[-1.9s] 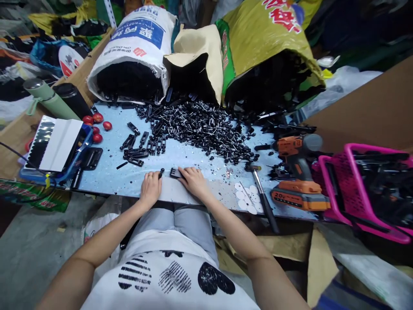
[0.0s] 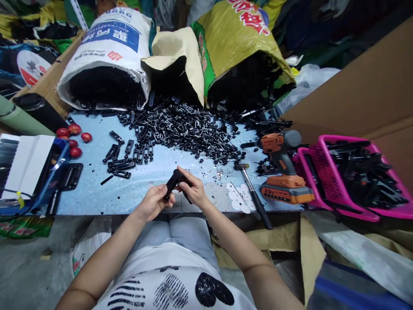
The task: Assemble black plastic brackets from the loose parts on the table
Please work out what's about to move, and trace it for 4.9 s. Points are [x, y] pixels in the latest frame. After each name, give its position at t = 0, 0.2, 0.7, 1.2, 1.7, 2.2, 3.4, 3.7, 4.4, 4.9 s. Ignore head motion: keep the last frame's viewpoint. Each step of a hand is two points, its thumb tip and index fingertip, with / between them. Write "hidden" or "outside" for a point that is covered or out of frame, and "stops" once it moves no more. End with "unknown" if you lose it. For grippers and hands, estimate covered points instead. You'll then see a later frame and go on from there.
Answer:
black plastic bracket housing: [182, 183] [184, 184] [185, 191] [190, 199] [189, 202] [189, 206] [212, 228] [286, 214] hidden hidden
short black plastic link: [170, 186] [171, 188] [172, 195] [180, 200] hidden hidden hidden hidden hidden hidden
left hand: [168, 186]/[176, 188] [172, 188]/[178, 194] [171, 193]/[173, 200] [176, 199]/[181, 210] [177, 202]/[169, 213] [174, 206]/[168, 216] [202, 229]/[194, 236] [207, 221]/[206, 202] [194, 214]/[191, 205] [192, 213]/[192, 205]
right hand: [180, 183]/[176, 167] [181, 184]/[177, 169] [181, 199]/[179, 182] [192, 195]/[189, 194] [183, 204]/[184, 202] [182, 208]/[188, 205] [220, 239]/[211, 230] [293, 224]/[286, 216] outside [205, 198]/[201, 187]

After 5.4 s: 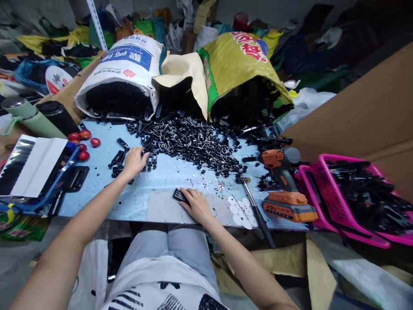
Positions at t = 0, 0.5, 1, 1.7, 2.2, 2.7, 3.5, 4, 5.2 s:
black plastic bracket housing: [181, 196] [192, 192] [183, 196] [178, 191] [175, 194] [175, 195] [169, 198] [165, 198] [171, 198]
short black plastic link: hidden [147, 136] [169, 186] [168, 192] [161, 189] hidden hidden hidden [159, 211]
long black plastic arm: hidden hidden hidden hidden hidden hidden [224, 173] [189, 207] [191, 207]
left hand: [148, 154]/[145, 150] [149, 140]/[147, 137] [169, 189]/[169, 182] [170, 194]/[174, 182] [161, 190]/[160, 183] [168, 202]/[173, 193] [166, 200]/[170, 194] [173, 201]/[177, 194] [174, 159]/[176, 156]
right hand: [180, 202]/[180, 188] [190, 186]/[189, 176] [183, 182]/[177, 177] [176, 197]/[172, 180] [184, 186]/[182, 175] [253, 178]/[256, 177] [225, 177]/[230, 175] [196, 209]/[200, 204] [196, 207]/[197, 201]

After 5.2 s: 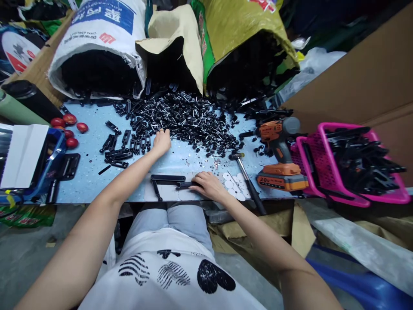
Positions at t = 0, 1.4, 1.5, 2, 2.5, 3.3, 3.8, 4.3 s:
black plastic bracket housing: [168, 178] [169, 179] [168, 178] [167, 178] [169, 179] [171, 179] [175, 207] [186, 209]
long black plastic arm: [187, 185] [184, 186] [184, 186] [184, 186] [184, 186] [188, 181] [189, 209] hidden
left hand: [168, 139]/[170, 136] [151, 175]/[153, 177] [151, 174]/[153, 176] [153, 178]/[154, 174] [162, 192]/[159, 195] [182, 187]/[179, 176] [171, 199]/[166, 200] [170, 215]/[185, 192]
right hand: [192, 184]/[194, 179] [191, 178]/[186, 181] [188, 178]/[185, 180] [166, 181]/[161, 174] [161, 184]/[152, 175] [188, 187]/[183, 176] [193, 215]/[202, 201] [186, 185]/[175, 170]

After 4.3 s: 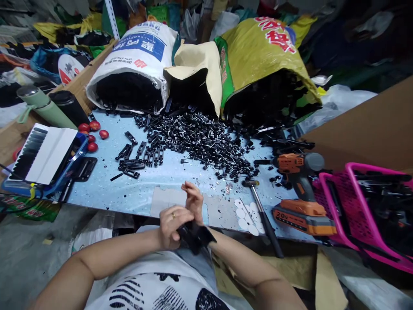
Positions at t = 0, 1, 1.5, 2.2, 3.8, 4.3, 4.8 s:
black plastic bracket housing: [195, 237] [170, 164] stops
black plastic bracket housing: hidden hidden [205, 126] [176, 201] [183, 192] [175, 197] [169, 199]
short black plastic link: hidden hidden [143, 118] [152, 192] [171, 212] hidden hidden
long black plastic arm: hidden hidden hidden hidden hidden [223, 167] [191, 211]
left hand: [180, 242]/[196, 218] [145, 128]/[141, 126] [151, 123]/[148, 118] [153, 197]/[155, 189] [175, 194]/[183, 188] [175, 200]/[178, 190] [186, 205]/[186, 196]
right hand: [198, 210]/[187, 191] [205, 100]/[210, 98] [212, 111]/[201, 116] [178, 208]/[178, 193] [237, 141]/[249, 135] [225, 177]/[225, 170] [194, 213]/[198, 210]

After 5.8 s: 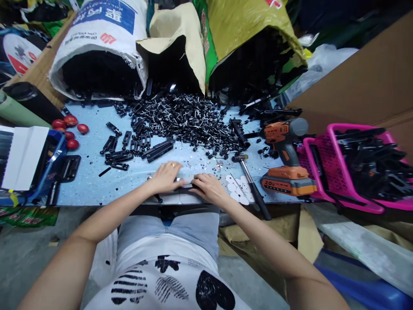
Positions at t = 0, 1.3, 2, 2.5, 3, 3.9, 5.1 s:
black plastic bracket housing: [168, 180] [170, 183] [170, 182] [169, 183] [169, 184] [178, 266] [166, 144]
long black plastic arm: [188, 185] [188, 191] [188, 191] [188, 193] [201, 191] [200, 276] hidden
left hand: [185, 178]/[182, 166] [153, 178]/[155, 176] [153, 181]/[157, 177] [153, 185]/[151, 179] [163, 195]/[159, 198] [157, 265]/[168, 251] [170, 155]/[169, 141]
right hand: [190, 190]/[193, 184] [189, 181]/[185, 180] [186, 184]/[182, 180] [182, 193]/[178, 179] [155, 189]/[151, 179] [199, 248]/[199, 251] [162, 99]/[165, 95]

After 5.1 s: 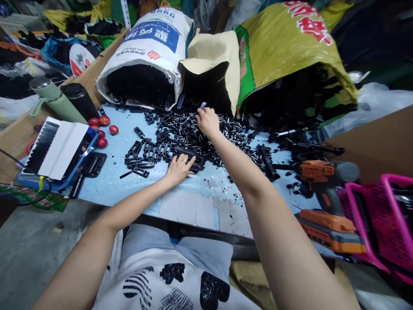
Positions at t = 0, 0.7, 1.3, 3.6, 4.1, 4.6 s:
black plastic bracket housing: hidden [225, 117] [198, 196] hidden [187, 208] [181, 198]
short black plastic link: hidden [147, 122] [184, 199] hidden hidden hidden
left hand: [192, 171]/[194, 157] [150, 128]/[145, 126] [183, 202]/[186, 192] unknown
right hand: [194, 116]/[197, 111] [228, 121]/[230, 124] [195, 198]/[191, 186] unknown

